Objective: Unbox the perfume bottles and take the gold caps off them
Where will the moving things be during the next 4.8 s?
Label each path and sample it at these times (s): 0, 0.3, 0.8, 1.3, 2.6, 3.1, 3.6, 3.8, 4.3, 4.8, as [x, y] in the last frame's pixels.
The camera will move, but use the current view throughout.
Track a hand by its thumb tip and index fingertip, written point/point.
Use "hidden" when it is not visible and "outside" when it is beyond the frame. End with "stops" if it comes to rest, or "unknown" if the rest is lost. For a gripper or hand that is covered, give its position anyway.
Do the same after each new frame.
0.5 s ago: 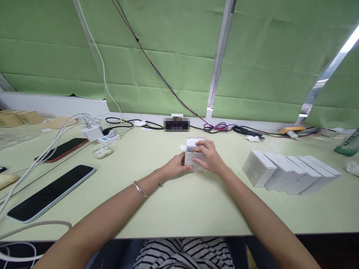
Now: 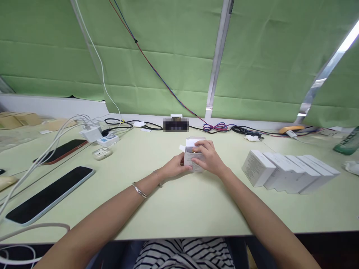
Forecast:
white perfume carton with pink picture: [194, 161] [193, 161] [194, 160] [194, 155] [160, 146] stops
plain white cardboard inner sleeve: [191, 149] [191, 149] [195, 149] [208, 144] [201, 158] [198, 176] [202, 172] [202, 172] [203, 170] [200, 169]
round pink glass perfume bottle: hidden hidden hidden hidden hidden [192, 157] [186, 156] [185, 156] [182, 152] [180, 148]
small gold cap: [194, 150] [194, 150] [194, 151] hidden hidden hidden [190, 149] [187, 147] [182, 141] [180, 140]
left hand: [192, 168]/[193, 157] [192, 168]/[193, 157] [193, 168]/[192, 157] [187, 157]/[187, 156] [183, 153]/[188, 150] [192, 171]/[190, 176] [190, 162]/[187, 152] [188, 162]/[183, 147] [186, 160]/[180, 145] [179, 153]/[177, 142]
right hand: [193, 159]/[193, 152] [193, 159]/[193, 151] [202, 150]/[202, 139] [213, 143]/[212, 146] [208, 157]/[207, 162] [201, 158]/[199, 156] [197, 161]/[191, 152] [195, 162]/[191, 152] [196, 161]/[192, 155] [196, 161]/[192, 158]

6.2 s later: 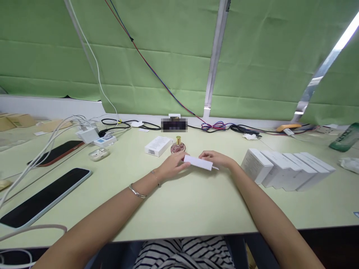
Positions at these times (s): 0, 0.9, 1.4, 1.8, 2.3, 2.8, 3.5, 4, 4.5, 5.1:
white perfume carton with pink picture: [158, 146] [158, 146] [158, 146] [158, 146] [158, 146] [158, 146] [158, 146] [158, 150] [172, 136] [202, 153]
plain white cardboard inner sleeve: [199, 162] [200, 174] [200, 174] [200, 174] [200, 174] [200, 174] [200, 174] [191, 172] [183, 173] [193, 174]
round pink glass perfume bottle: [178, 148] [179, 149] [184, 152] [184, 151] [184, 152] [187, 152] [185, 147] stops
small gold cap: [178, 140] [178, 140] [184, 141] [196, 148] stops
left hand: [190, 162]/[191, 160] [178, 150]/[175, 141] [182, 154]/[184, 147] [182, 154]/[184, 146] [181, 154]/[184, 149] [182, 154]/[186, 148] [181, 145]/[180, 138] [160, 156]/[155, 147] [176, 143]/[166, 137] [193, 188]/[197, 168]
right hand: [201, 160]/[199, 161] [201, 151]/[199, 159] [184, 136]/[183, 135] [195, 148]/[194, 145] [181, 142]/[186, 144] [187, 99]/[186, 110] [202, 149]/[204, 149] [190, 178]/[189, 159] [176, 154]/[183, 144] [220, 160]/[223, 161]

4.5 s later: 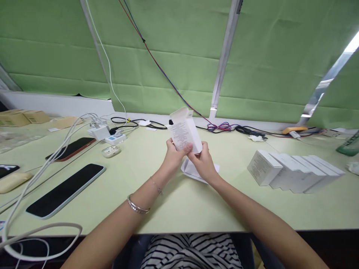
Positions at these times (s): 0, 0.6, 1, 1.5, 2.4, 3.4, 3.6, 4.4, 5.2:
white perfume carton with pink picture: [185, 134] [214, 151] [214, 181] [201, 172] [199, 167] [200, 168] [202, 153] [231, 138] [229, 141]
plain white cardboard inner sleeve: [195, 170] [205, 172] [182, 171] [161, 157] stops
left hand: [189, 141]/[177, 135] [205, 184]/[207, 166] [178, 193]/[175, 188] [202, 180]/[199, 163] [196, 177]/[196, 156] [199, 180]/[199, 157] [195, 158]/[184, 137] [196, 169]/[195, 154] [197, 173]/[200, 161]
right hand: [189, 152]/[194, 142] [232, 159]/[234, 160] [241, 193]/[234, 198] [214, 169]/[215, 174] [218, 180]/[211, 157] [209, 180]/[207, 156] [207, 172]/[211, 150] [225, 150]/[231, 149] [223, 153]/[233, 144]

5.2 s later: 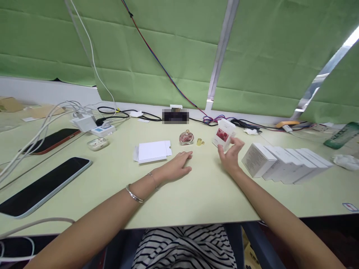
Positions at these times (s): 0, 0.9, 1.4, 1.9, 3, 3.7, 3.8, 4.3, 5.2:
plain white cardboard inner sleeve: [153, 152] [182, 166] [196, 173] [200, 172] [197, 157] [195, 161] [196, 160] [194, 161] [192, 143]

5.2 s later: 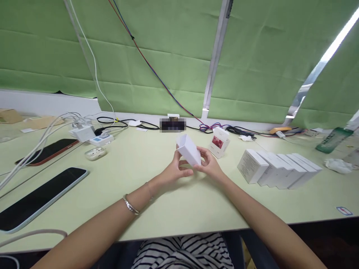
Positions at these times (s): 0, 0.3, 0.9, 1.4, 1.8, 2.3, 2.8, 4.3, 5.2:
white perfume carton with pink picture: [219, 142] [219, 142] [219, 142] [219, 142] [219, 142] [219, 142] [219, 142] [198, 163] [189, 172]
plain white cardboard inner sleeve: [189, 151] [182, 149] [190, 164] [189, 175] [193, 170] [192, 169] [199, 160] hidden [198, 149]
left hand: [193, 169]/[187, 145] [190, 159]/[186, 145] [190, 173]/[188, 155] [181, 190]/[184, 159] [187, 185]/[185, 157] [187, 184]/[189, 164] [194, 179]/[193, 155] [203, 153]/[195, 131] [186, 160]/[181, 138]
right hand: [194, 166]/[197, 148] [188, 168]/[199, 146] [196, 179]/[199, 184] [196, 187]/[191, 161] [196, 180]/[194, 160] [195, 180]/[193, 156] [195, 176]/[188, 158] unknown

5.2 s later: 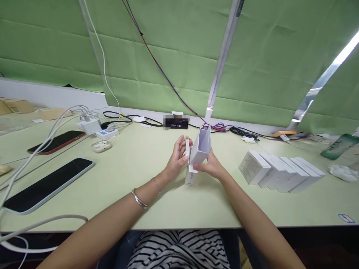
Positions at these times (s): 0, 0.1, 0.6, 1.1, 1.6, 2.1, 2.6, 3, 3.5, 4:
white perfume carton with pink picture: [191, 169] [191, 169] [190, 171] [191, 171] [191, 167] [184, 158] [157, 145] stops
plain white cardboard inner sleeve: [201, 146] [201, 146] [200, 148] [195, 151] [194, 155] [186, 150] [158, 134] stops
left hand: [188, 156]/[184, 135] [188, 156]/[184, 135] [188, 158]/[185, 136] [187, 158]/[186, 137] [194, 168]/[188, 137] [188, 166]/[178, 133] [162, 150]/[155, 127] [163, 140]/[149, 114] [188, 147]/[182, 136] [189, 154]/[189, 149]
right hand: [192, 165]/[195, 143] [192, 165]/[195, 143] [192, 167]/[192, 144] [190, 166]/[193, 144] [195, 161]/[193, 158] [199, 155]/[196, 154] [203, 150]/[200, 151] [203, 151]/[200, 151] [209, 157]/[207, 147] [202, 150]/[200, 149]

